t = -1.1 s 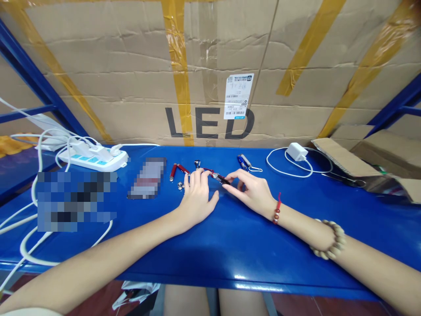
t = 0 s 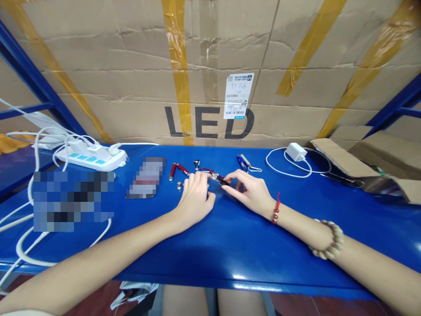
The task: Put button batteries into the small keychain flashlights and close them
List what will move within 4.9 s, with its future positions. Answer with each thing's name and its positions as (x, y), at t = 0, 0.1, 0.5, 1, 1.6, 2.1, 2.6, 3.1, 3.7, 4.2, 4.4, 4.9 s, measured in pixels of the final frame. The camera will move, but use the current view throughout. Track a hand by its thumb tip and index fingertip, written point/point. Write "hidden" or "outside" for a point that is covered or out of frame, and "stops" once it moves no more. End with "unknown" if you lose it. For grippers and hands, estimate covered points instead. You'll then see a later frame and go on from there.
left hand: (208, 191)/(211, 181) (208, 189)/(211, 182) (209, 186)/(214, 180) (211, 187)/(216, 182) (213, 187)/(215, 189) (207, 180)/(211, 173) (210, 179)/(214, 176) (210, 178)/(214, 177) (214, 179)/(219, 174) (207, 188)/(211, 175) (208, 189)/(211, 183) (206, 191)/(215, 187)

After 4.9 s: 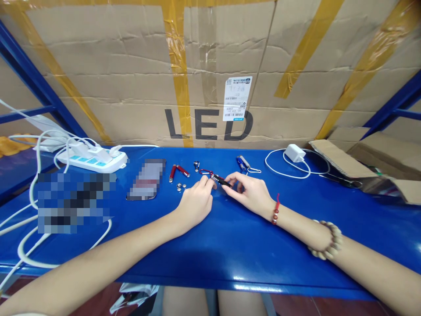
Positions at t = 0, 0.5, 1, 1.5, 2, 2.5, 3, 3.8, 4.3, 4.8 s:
left hand: (206, 193)/(215, 189) (208, 194)/(219, 192) (206, 189)/(211, 184) (208, 189)/(214, 180) (207, 186)/(209, 175) (208, 188)/(211, 176) (205, 188)/(208, 177) (209, 188)/(213, 175) stops

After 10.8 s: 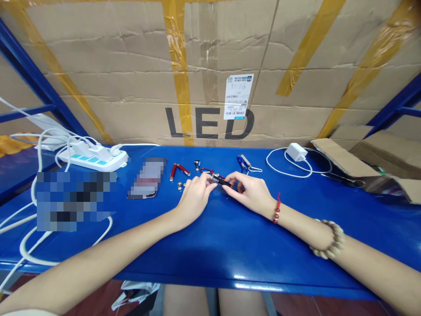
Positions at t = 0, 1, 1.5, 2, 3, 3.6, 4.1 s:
left hand: (214, 183)/(213, 184) (203, 171)/(205, 179) (206, 173)/(209, 175) (211, 185)/(217, 177) (210, 185)/(212, 184) (208, 180)/(214, 174) (215, 176)/(219, 171)

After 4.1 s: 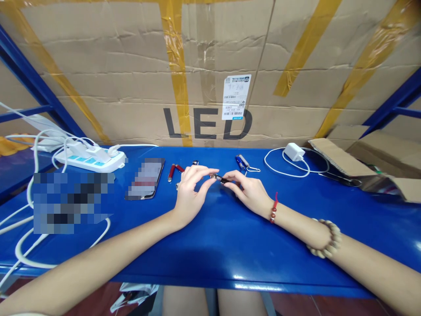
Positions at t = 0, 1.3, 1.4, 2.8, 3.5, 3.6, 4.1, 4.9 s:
black keychain flashlight: (221, 179) (211, 179) (208, 177) hidden (210, 183) (210, 183) (208, 187) (218, 185)
silver button battery: (178, 189) (178, 189) (178, 189) (213, 186) (216, 190) (217, 189) (222, 185) (224, 184)
left hand: (213, 177)/(217, 172) (217, 179)/(220, 181) (213, 176)/(217, 180) (213, 193)/(216, 187) (217, 192)/(217, 186) (218, 190)/(217, 184) (221, 187)/(218, 183) (218, 186)/(224, 186)
right hand: (226, 183)/(223, 178) (224, 189)/(219, 181) (225, 188)/(220, 182) (226, 187)/(220, 187) (223, 192)/(215, 189) (223, 193)/(216, 189) (225, 189)/(216, 182) (225, 182)/(219, 176)

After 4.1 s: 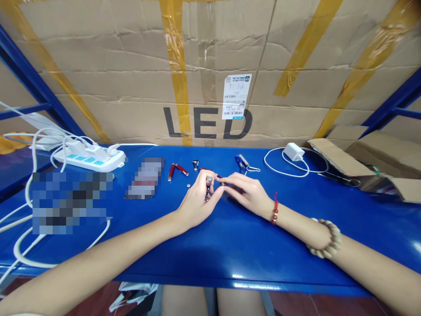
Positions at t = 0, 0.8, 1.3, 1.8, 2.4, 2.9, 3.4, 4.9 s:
black keychain flashlight: (209, 186) (218, 184) (220, 187) (217, 184) (219, 190) (219, 191) (219, 193) (217, 184)
silver button battery: (222, 184) (224, 183) (223, 184) (222, 184) (224, 190) (225, 191) (225, 193) (222, 184)
left hand: (221, 187)/(218, 182) (218, 186)/(224, 186) (221, 189)/(231, 184) (217, 186)/(225, 183) (220, 190)/(226, 191) (221, 191)/(224, 195) (221, 194)/(220, 199) (218, 186)/(224, 186)
right hand: (225, 189)/(216, 181) (225, 182)/(219, 176) (226, 184)/(219, 168) (222, 184)/(223, 181) (226, 190)/(226, 191) (226, 192)/(228, 193) (223, 195)/(233, 198) (223, 187)/(222, 182)

